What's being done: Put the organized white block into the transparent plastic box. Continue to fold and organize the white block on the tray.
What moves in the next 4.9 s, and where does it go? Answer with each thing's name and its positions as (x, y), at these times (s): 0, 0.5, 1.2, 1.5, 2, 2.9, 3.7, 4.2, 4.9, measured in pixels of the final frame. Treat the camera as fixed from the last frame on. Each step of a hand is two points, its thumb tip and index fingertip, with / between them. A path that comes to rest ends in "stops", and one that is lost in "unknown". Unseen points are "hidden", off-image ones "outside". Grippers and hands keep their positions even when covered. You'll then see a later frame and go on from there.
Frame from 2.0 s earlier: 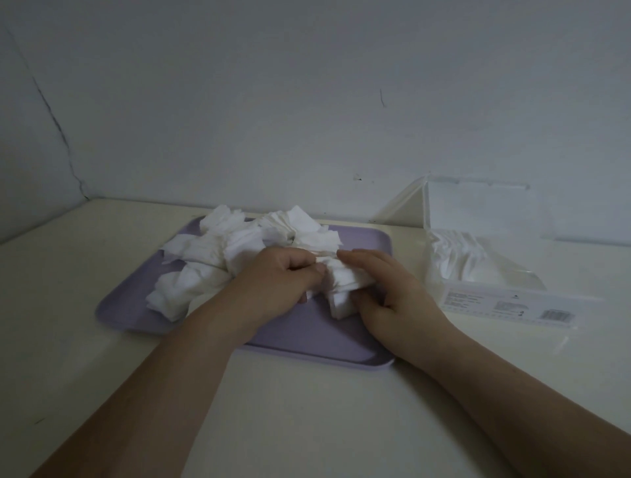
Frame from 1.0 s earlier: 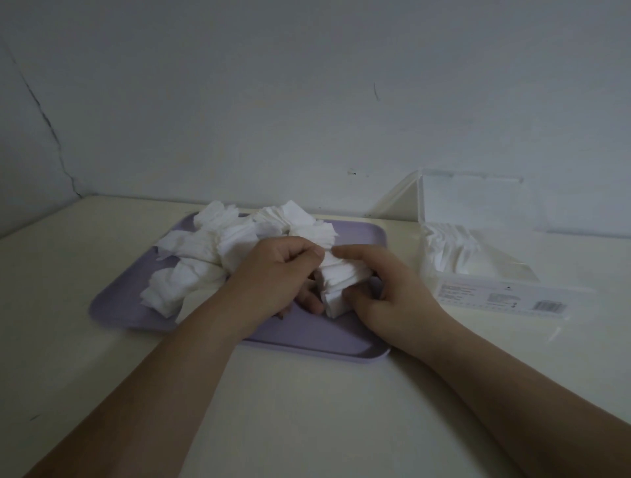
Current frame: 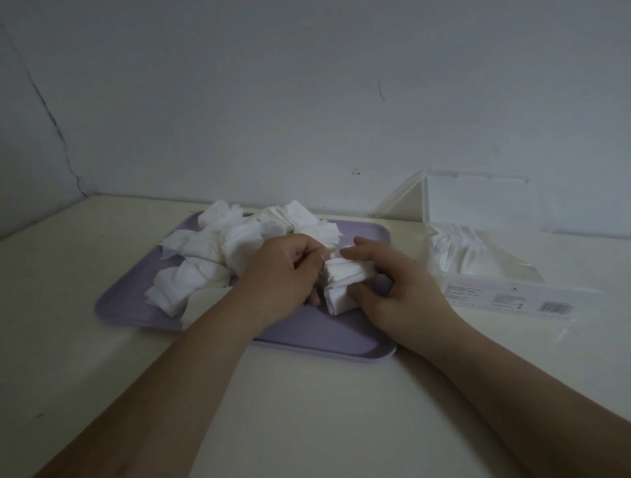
stack of white cotton pads: (344, 279) (347, 266) (501, 174) (543, 247) (501, 260) hidden (492, 253) hidden hidden
stack of white cotton pads: (319, 233) (319, 233) (319, 233) (319, 233) (319, 233) (319, 233) (319, 233) (289, 244) (306, 239)
small wad of white cotton pads: hidden hidden hidden (329, 270) (329, 270) (333, 279) (294, 300) stops
left hand: (316, 254)/(324, 265) (342, 293)/(337, 251) (437, 245)/(446, 225) (479, 259)/(482, 257) (478, 257)/(461, 252) (336, 290)/(341, 273) (276, 261)/(291, 259) (253, 253)/(258, 234) (279, 248)/(276, 210)
right hand: (356, 289)/(342, 254) (349, 278)/(357, 228) (502, 177)/(510, 194) (540, 249)/(553, 242) (492, 255)/(501, 259) (459, 224)/(433, 210) (355, 303)/(333, 273) (287, 262)/(305, 223) (348, 212)/(337, 224)

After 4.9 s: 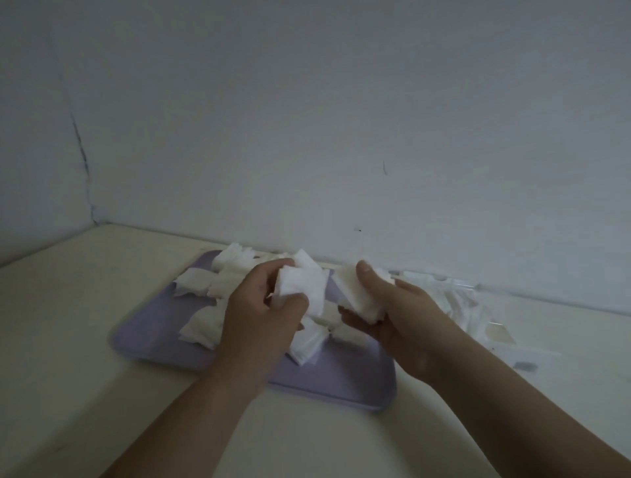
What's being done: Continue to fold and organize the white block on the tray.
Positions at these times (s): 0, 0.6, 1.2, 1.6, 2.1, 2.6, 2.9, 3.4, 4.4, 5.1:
stack of white cotton pads: (320, 292) (351, 318) (348, 327) (349, 327) (337, 309) (347, 325) (349, 331) (346, 320) (335, 322) (349, 319)
left hand: (299, 299)/(299, 266) (331, 324)/(334, 308) (333, 323)/(331, 310) (335, 324)/(340, 310) (306, 300)/(303, 278) (336, 330)/(341, 307) (340, 341)/(339, 322) (342, 335)/(334, 316) (313, 305)/(324, 303) (342, 352)/(343, 309)
right hand: (360, 272)/(347, 280) (356, 325)/(363, 301) (354, 336)/(355, 313) (362, 343)/(354, 311) (372, 334)/(368, 298) (360, 321)/(352, 302) (361, 321)/(359, 305) (339, 334)/(340, 308) (354, 337)/(349, 320) (364, 324)/(374, 302)

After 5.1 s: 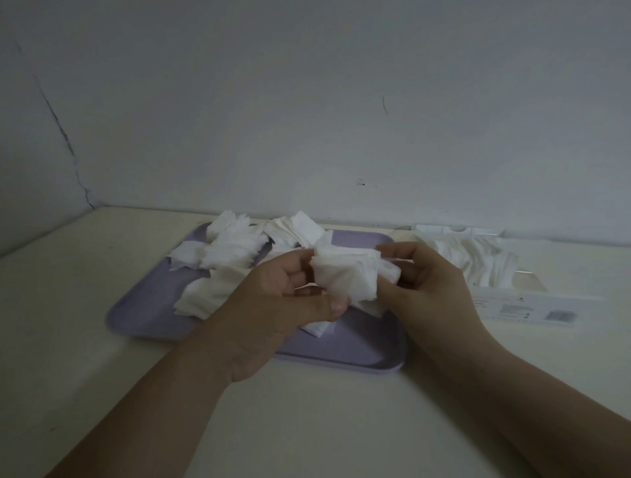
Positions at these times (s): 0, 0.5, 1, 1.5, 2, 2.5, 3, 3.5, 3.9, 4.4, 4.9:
stack of white cotton pads: (351, 277) (352, 292) (343, 287) (348, 289) (328, 293) (348, 279) (350, 280) (344, 265) (348, 280) (346, 282) (346, 291)
left hand: (342, 312)/(342, 266) (335, 290)/(342, 291) (345, 286)/(329, 278) (348, 325)/(337, 265) (349, 324)/(335, 292) (339, 299)/(322, 264) (318, 272)/(324, 281) (294, 251)/(296, 265) (319, 274)/(322, 276) (328, 277)/(313, 282) (341, 315)/(339, 280)
right hand: (368, 281)/(378, 256) (374, 281)/(373, 255) (358, 287)/(353, 256) (350, 307)/(347, 261) (350, 308)/(333, 263) (360, 284)/(364, 256) (370, 272)/(355, 269) (382, 259)/(369, 263) (372, 269)/(360, 266) (365, 274)/(353, 269) (349, 309)/(347, 279)

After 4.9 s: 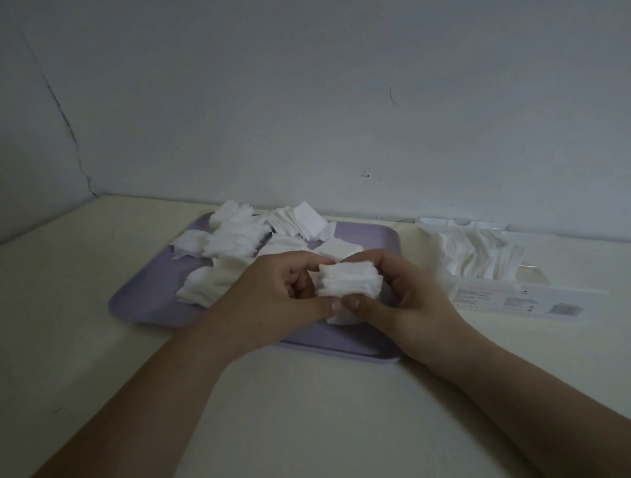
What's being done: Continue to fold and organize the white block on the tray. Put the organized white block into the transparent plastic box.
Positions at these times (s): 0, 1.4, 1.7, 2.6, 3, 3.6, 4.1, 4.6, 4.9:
stack of white cotton pads: (349, 281) (530, 191) (563, 246) (535, 261) (535, 261) (535, 261) hidden hidden hidden
stack of white cotton pads: hidden hidden hidden hidden hidden (363, 299) (384, 278) (397, 271) (384, 272)
small wad of white cotton pads: (342, 314) (342, 314) (342, 314) (342, 314) (342, 314) (318, 277) (305, 288) (292, 298) (292, 298)
left hand: (344, 304)/(342, 270) (480, 213)/(480, 195) (489, 258)/(494, 247) (482, 238)/(471, 227) (331, 267)/(322, 280) (316, 283)/(310, 259) (334, 252)/(337, 241) (342, 276)/(339, 264) (334, 244)/(330, 222)
right hand: (351, 299)/(350, 269) (534, 187)/(537, 193) (561, 237)/(587, 236) (530, 205)/(540, 213) (348, 305)/(348, 277) (366, 299)/(363, 280) (383, 277)/(384, 235) (390, 269)/(404, 268) (385, 263)/(387, 266)

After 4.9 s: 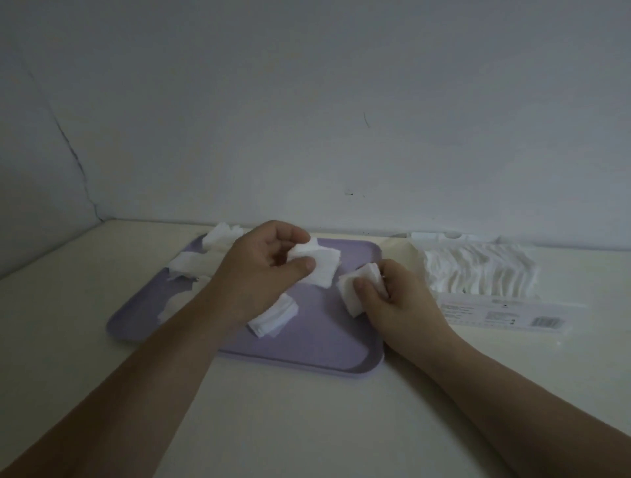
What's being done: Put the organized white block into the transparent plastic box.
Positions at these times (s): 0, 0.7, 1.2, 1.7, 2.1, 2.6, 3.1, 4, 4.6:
stack of white cotton pads: (359, 288) (338, 298) (339, 295) (328, 302) (338, 290) (345, 289) (345, 288) (334, 300) (336, 291)
small wad of white cotton pads: (274, 315) hidden hidden hidden hidden (303, 312) (294, 293) (331, 302) (328, 292)
left hand: (310, 263)/(305, 243) (331, 302)/(328, 283) (336, 311)/(330, 298) (321, 277)/(326, 292) (321, 291)/(321, 277) (296, 305)/(298, 276) (300, 300)/(293, 284) (321, 299)/(327, 280) (318, 280)/(313, 272)
right hand: (360, 280)/(362, 282) (353, 289)/(342, 290) (354, 304)/(342, 290) (349, 299)/(332, 267) (349, 296)/(345, 292) (354, 289)/(353, 287) (355, 288)/(354, 286) (353, 298)/(343, 284) (336, 310)/(340, 273)

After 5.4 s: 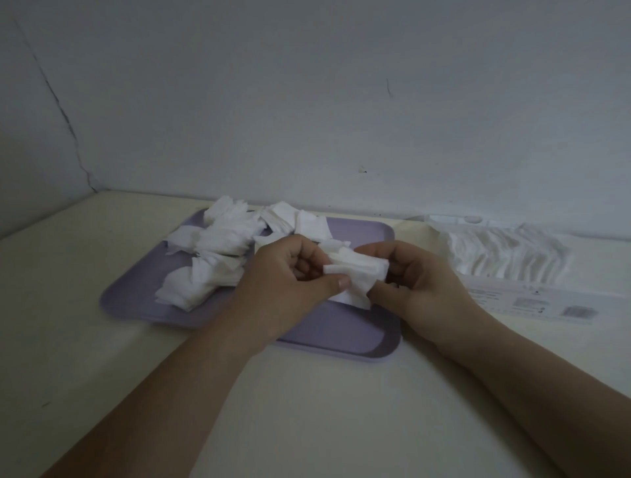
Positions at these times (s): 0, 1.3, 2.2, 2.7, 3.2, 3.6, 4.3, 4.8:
stack of white cotton pads: (355, 275) (338, 271) (599, 213) (615, 216) (545, 237) (572, 279) (562, 265) (563, 269)
small wad of white cotton pads: (351, 282) (338, 275) hidden hidden hidden hidden hidden hidden
left hand: (346, 278)/(328, 265) (342, 290)/(337, 275) (552, 238)/(552, 226) (558, 264)/(568, 255) (555, 257)/(537, 274) (554, 260)/(527, 276) (537, 262)/(511, 256) (529, 275)/(490, 241)
right hand: (363, 285)/(361, 259) (353, 287)/(349, 248) (597, 206)/(597, 230) (613, 217)/(608, 238) (563, 245)/(557, 230) (571, 254)/(579, 247) (580, 228)/(571, 229) (572, 231)/(584, 239)

